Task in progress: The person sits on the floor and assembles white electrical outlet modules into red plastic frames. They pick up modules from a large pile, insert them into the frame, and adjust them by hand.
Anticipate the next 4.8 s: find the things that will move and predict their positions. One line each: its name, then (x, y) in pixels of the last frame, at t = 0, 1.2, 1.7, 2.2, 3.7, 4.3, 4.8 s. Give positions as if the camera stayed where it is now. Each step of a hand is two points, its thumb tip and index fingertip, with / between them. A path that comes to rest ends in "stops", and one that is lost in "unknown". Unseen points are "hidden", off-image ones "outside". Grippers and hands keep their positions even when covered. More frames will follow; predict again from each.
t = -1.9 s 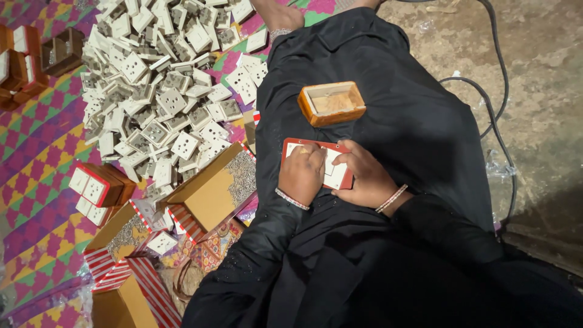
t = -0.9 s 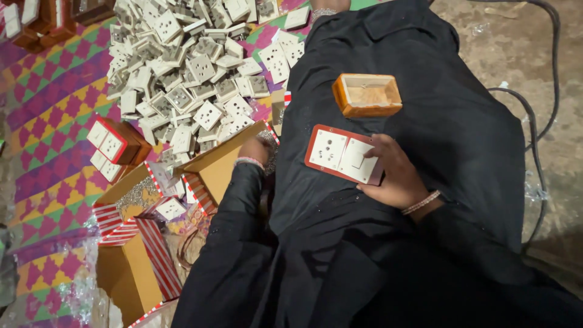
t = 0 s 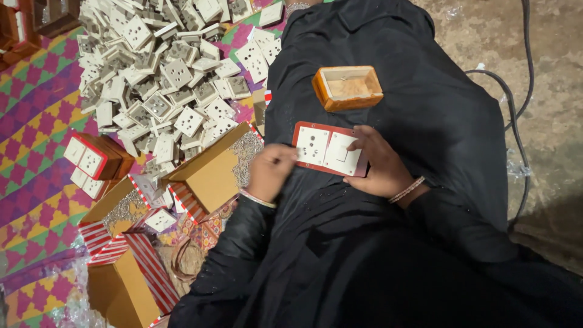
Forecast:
left hand: (293, 158)/(294, 154) (323, 170)/(323, 164) (264, 153)/(264, 151) (252, 134)/(253, 136) (342, 158)/(351, 139) (270, 166)/(270, 161) (267, 159)/(267, 155)
right hand: (347, 180)/(351, 146) (350, 177)/(354, 144) (352, 179)/(357, 136) (352, 181)/(357, 133) (347, 184)/(355, 132) (351, 185)/(353, 137) (353, 180)/(356, 131)

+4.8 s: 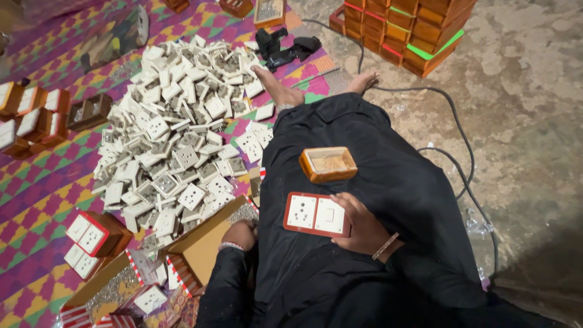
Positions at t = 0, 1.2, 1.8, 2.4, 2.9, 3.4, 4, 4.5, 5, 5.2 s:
red frame with white socket and switch modules: (317, 215) (313, 212) (311, 211) (312, 208) (310, 208) (313, 208) (331, 199) (331, 193) stops
left hand: (256, 230)/(255, 226) (333, 228)/(335, 227) (319, 233)/(319, 220) (276, 209)/(284, 207) (276, 204)/(285, 204) (279, 201)/(289, 203) (235, 201)/(232, 204) (244, 199)/(242, 199) (265, 176)/(263, 172) (263, 183)/(260, 180)
right hand: (335, 240)/(333, 196) (328, 237)/(329, 195) (326, 237)/(329, 195) (331, 238)/(330, 204) (328, 242)/(318, 219) (328, 240)/(317, 219) (349, 209)/(341, 197) (352, 201)/(344, 191) (352, 203)/(342, 195) (351, 202)/(340, 194)

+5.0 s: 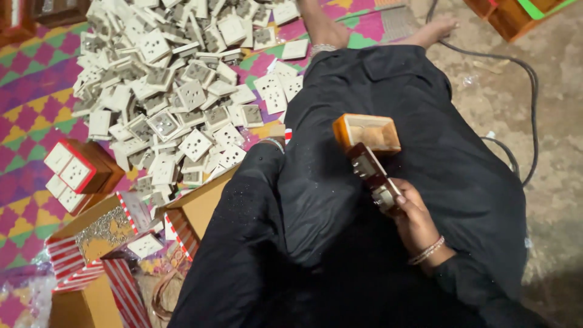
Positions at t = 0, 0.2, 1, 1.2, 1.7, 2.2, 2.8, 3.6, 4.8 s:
left hand: (289, 131)/(286, 125) (286, 139)/(282, 135) (273, 141)/(273, 141) (274, 138)/(269, 143) (353, 184)/(355, 178) (368, 181)/(368, 167) (372, 180)/(370, 176) (378, 186)/(373, 187) (371, 188)/(375, 187)
right hand: (398, 197)/(385, 181) (399, 197)/(383, 180) (396, 192)/(383, 180) (396, 192)/(383, 179) (391, 189)/(379, 179) (390, 188)/(374, 178) stops

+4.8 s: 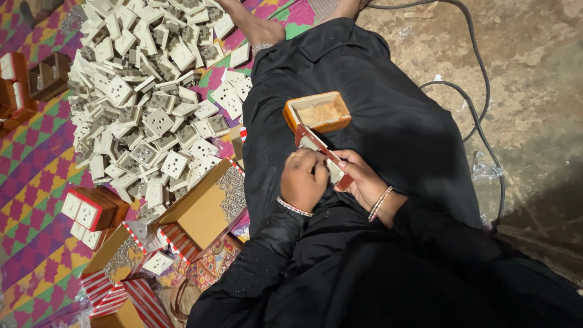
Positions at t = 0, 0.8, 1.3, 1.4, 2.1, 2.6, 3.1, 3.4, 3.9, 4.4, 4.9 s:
red frame with white socket and switch modules: (324, 158) (326, 159) (329, 158) (331, 158) (333, 150) (334, 154) stops
left hand: (320, 162)/(323, 160) (322, 169)/(328, 164) (257, 138)/(257, 136) (244, 143)/(244, 143) (259, 150)/(250, 149) (246, 146)/(248, 144) (316, 171)/(314, 169) (323, 170)/(321, 168) (325, 175)/(324, 168) (322, 169)/(321, 168) (323, 169)/(322, 167)
right hand: (342, 160)/(331, 156) (345, 161)/(334, 157) (350, 159)/(338, 155) (350, 159)/(339, 156) (355, 154)/(343, 150) (355, 153)/(343, 151) (361, 149)/(337, 148) stops

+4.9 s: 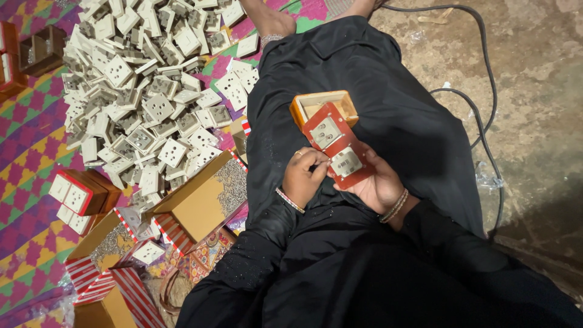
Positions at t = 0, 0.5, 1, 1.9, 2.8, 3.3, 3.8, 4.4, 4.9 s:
red frame with white socket and switch modules: (337, 147) (335, 146) (337, 147) (337, 147) (337, 146) (337, 147) (336, 147) (337, 147) (327, 155)
left hand: (328, 162)/(327, 160) (327, 164)/(324, 162) (327, 164)/(327, 159) (326, 163)/(328, 158) (322, 160)/(319, 157) (325, 161)/(319, 156) (324, 161)/(319, 155) (321, 160)/(318, 155) (333, 173)/(334, 178)
right hand: (370, 148)/(340, 140) (370, 148)/(340, 138) (371, 147)/(339, 139) (371, 148)/(340, 140) (371, 147)/(341, 139) (370, 147)/(340, 141) (371, 149)/(339, 139) (371, 150)/(343, 143) (337, 183)/(336, 153)

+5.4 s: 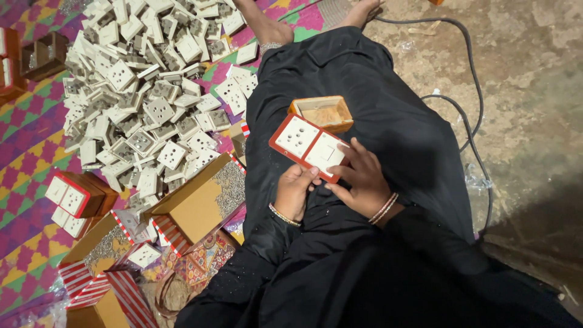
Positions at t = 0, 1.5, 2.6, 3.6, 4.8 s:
red frame with white socket and switch modules: (310, 149) (309, 153) (321, 155) (327, 152) (318, 155)
left hand: (315, 170)/(317, 174) (306, 166)/(309, 172) (248, 143)/(246, 143) (244, 138)/(246, 139) (332, 153)/(334, 149)
right hand: (329, 187)/(331, 168) (339, 181)/(325, 171) (342, 176)/(340, 163) (346, 171)/(346, 153) (341, 170)/(342, 152)

